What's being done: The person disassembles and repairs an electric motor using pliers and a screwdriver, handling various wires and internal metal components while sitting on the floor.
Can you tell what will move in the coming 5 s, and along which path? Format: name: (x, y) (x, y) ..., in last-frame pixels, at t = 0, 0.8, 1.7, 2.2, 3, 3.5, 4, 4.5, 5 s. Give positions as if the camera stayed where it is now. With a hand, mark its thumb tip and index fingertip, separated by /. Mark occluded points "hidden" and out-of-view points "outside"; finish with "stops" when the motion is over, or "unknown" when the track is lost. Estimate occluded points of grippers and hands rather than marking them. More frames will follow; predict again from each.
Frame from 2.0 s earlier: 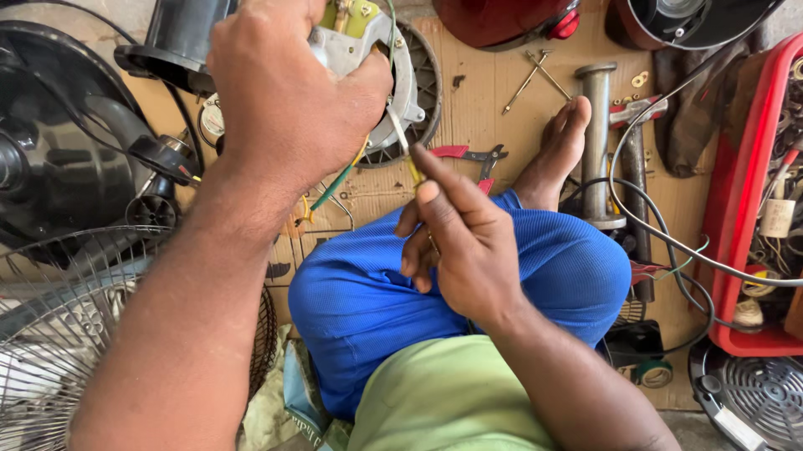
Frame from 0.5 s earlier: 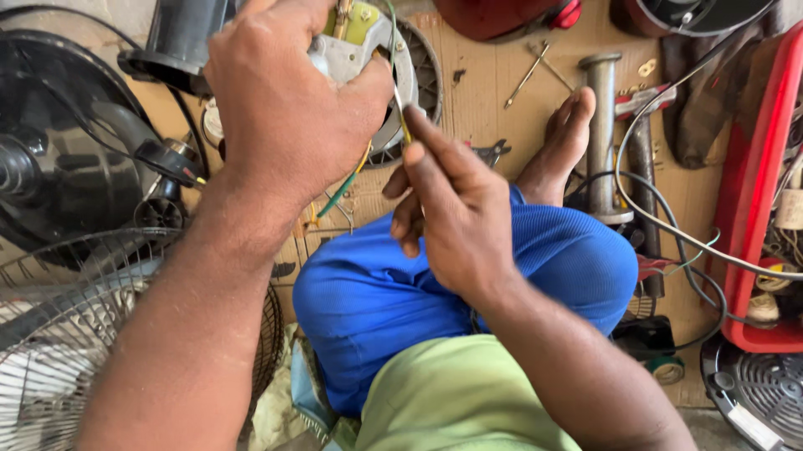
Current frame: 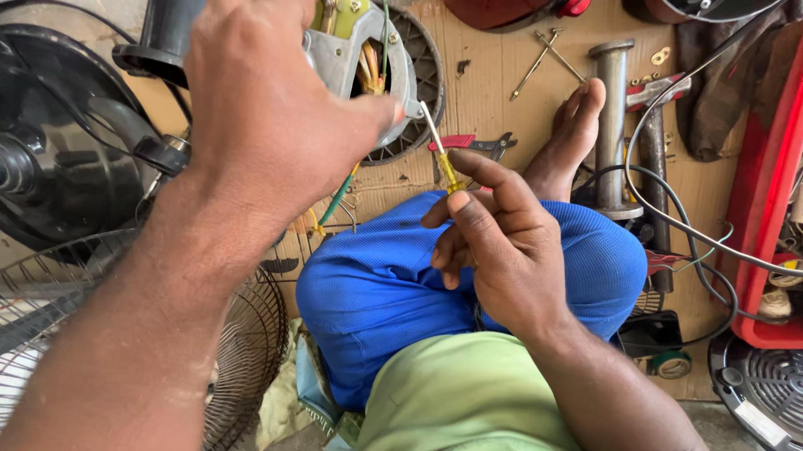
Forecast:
electric motor with coloured wires: (351, 60) (366, 59) (354, 67) (347, 62) (351, 61) (360, 58) (351, 68) (341, 78) (319, 89)
yellow tester screwdriver: (448, 169) (413, 174) (390, 147) (406, 165) (399, 160) (396, 180) (418, 191) (435, 225) (461, 132)
left hand: (392, 98)/(344, 35) (351, 74)/(331, 66) (347, 82)/(323, 57) (339, 75)/(320, 56) (351, 75)/(322, 60) (334, 72)/(324, 56) unknown
right hand: (463, 199)/(456, 155) (425, 198)/(411, 152) (395, 177)/(397, 126) (417, 190)/(410, 145) (402, 190)/(401, 138) (389, 200)/(390, 139) (440, 213)/(422, 172) (439, 239)/(419, 197) (479, 150)/(482, 122)

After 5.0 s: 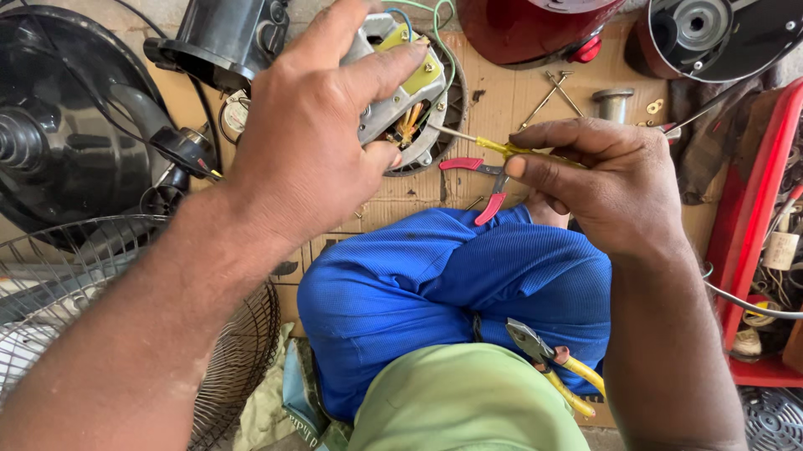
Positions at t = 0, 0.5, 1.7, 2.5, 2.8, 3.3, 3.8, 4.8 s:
electric motor with coloured wires: (395, 94) (394, 80) (399, 36) (391, 93) (382, 94) (379, 98) (383, 96) (387, 98)
yellow tester screwdriver: (499, 148) (485, 129) (466, 99) (527, 161) (502, 157) (465, 193) (431, 234) (447, 165)
left hand: (390, 133)/(425, 46) (391, 122)/(423, 33) (385, 113)/(436, 32) (413, 139)/(416, 60) (419, 124)/(399, 42) (416, 122)/(391, 49) (411, 119)/(392, 47) (388, 138)/(415, 61)
right hand: (515, 165)/(518, 141) (511, 141)/(510, 120) (509, 88)/(489, 73) (552, 158)/(515, 147) (451, 175)/(458, 130) (407, 197)/(413, 174) (383, 227)/(388, 204) (387, 171)/(392, 173)

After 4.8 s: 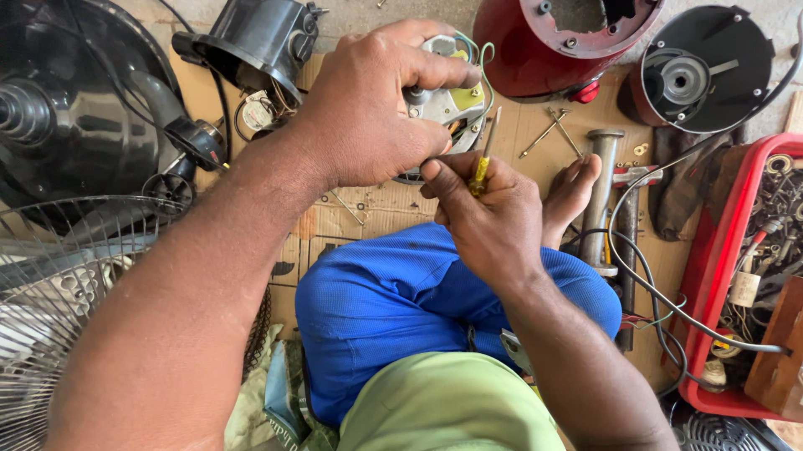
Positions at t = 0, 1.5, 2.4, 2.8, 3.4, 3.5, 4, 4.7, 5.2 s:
electric motor with coloured wires: (442, 103) (411, 107) (407, 110) (409, 113) (405, 104) (405, 104) (408, 101) (404, 101) (394, 101)
yellow tester screwdriver: (481, 169) (482, 189) (475, 198) (542, 191) (544, 195) (537, 192) (528, 180) (508, 171) (508, 171)
yellow-handled pliers: (521, 360) (521, 360) (521, 360) (521, 360) (521, 360) (521, 360) (521, 360) (521, 360) (535, 374)
left hand: (437, 138)/(472, 74) (365, 206)/(361, 195) (395, 170)/(396, 207) (396, 174)/(400, 199) (373, 176)/(378, 183) (366, 170)/(368, 176) (341, 147)/(346, 147) (357, 169)/(363, 174) (350, 166)/(360, 168)
right hand: (428, 169)/(427, 173) (415, 189)/(421, 179) (417, 204)/(423, 195) (485, 189)/(485, 178) (521, 178)/(552, 152) (512, 170)/(528, 150) (503, 164)/(513, 138) (633, 341)/(633, 348) (540, 410)/(550, 417)

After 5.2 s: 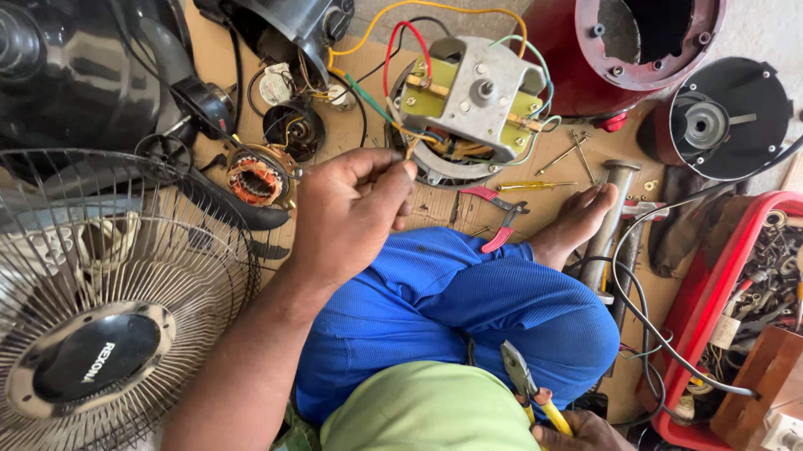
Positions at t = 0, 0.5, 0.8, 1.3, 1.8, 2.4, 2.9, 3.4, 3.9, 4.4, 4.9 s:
yellow-handled pliers: (534, 396) (464, 269) (442, 243) (432, 234) (429, 241) (434, 243) (438, 245) (431, 240) (432, 236) (435, 233) (504, 313)
left hand: (410, 166)/(416, 169) (387, 151)/(391, 180) (387, 157)/(390, 183) (389, 157)/(388, 178) (384, 161)/(385, 180) (389, 161)/(399, 150) (377, 168)/(396, 151) (401, 161)/(393, 172) (403, 167)/(396, 171) (411, 167)/(399, 173) (416, 157)/(424, 172)
right hand: (534, 431)/(540, 438) (469, 344)/(459, 315) (441, 308)/(436, 293) (436, 314)/(431, 312) (443, 325)/(414, 302) (439, 325)/(437, 324) (444, 333)/(429, 320) (433, 342)/(395, 269) (435, 335)/(399, 276) (429, 323)/(421, 320) (521, 389)/(483, 351)

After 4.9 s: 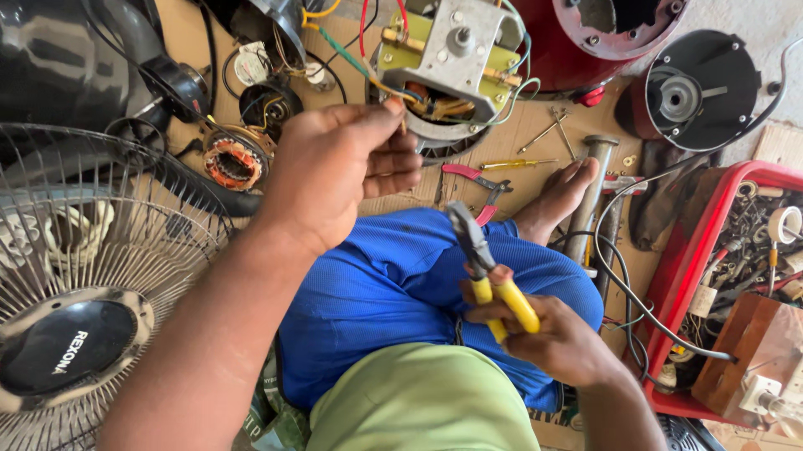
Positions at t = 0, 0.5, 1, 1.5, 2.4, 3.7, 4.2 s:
electric motor with coloured wires: (449, 65) (441, 86) (437, 80) (442, 76) (433, 76) stops
yellow-handled pliers: (489, 276) (531, 339) (518, 364) (519, 362) (518, 366) (517, 369) (499, 320)
left hand: (394, 106)/(403, 125) (382, 125)/(398, 133) (384, 134)/(395, 146) (388, 126)/(398, 146) (386, 135)/(397, 149) (382, 141)/(397, 151) (393, 139)/(400, 157)
right hand: (508, 352)/(470, 317) (542, 415)/(525, 393) (526, 418)/(533, 411) (523, 395)/(526, 397) (512, 390)/(501, 370) (506, 393)/(498, 373) (513, 394)/(499, 348)

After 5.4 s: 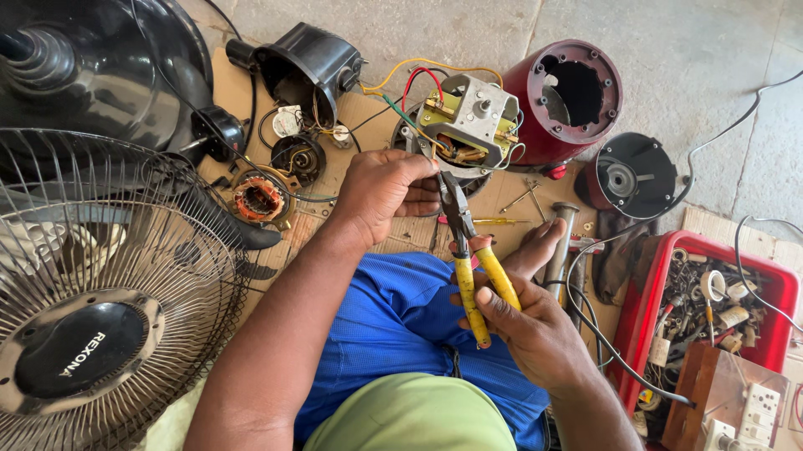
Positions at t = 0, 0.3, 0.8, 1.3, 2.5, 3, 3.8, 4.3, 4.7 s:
electric motor with coloured wires: (469, 125) (468, 126) (467, 126) (470, 129) (464, 123) (494, 123) (478, 118) stops
yellow-handled pliers: (469, 246) (476, 257) (501, 387) stops
pink-handled wire cutter: (444, 220) (444, 220) (444, 220) (444, 220) (557, 203) (590, 167) (581, 169) (585, 183) (569, 190)
left hand: (429, 164)/(434, 172) (429, 160)/(433, 170) (413, 140)/(420, 147) (417, 157)/(420, 150) (430, 149)/(432, 153) (452, 150)/(454, 158) (432, 146)/(439, 153) (439, 155)/(443, 160) (436, 163)/(441, 167)
right hand: (488, 293)/(464, 278) (494, 306)/(471, 289) (518, 425)/(518, 422) (568, 374)/(565, 376) (519, 202)/(538, 206) (562, 216)/(550, 194) (546, 232)/(550, 185) (552, 231)/(572, 184) (553, 218)/(548, 203)

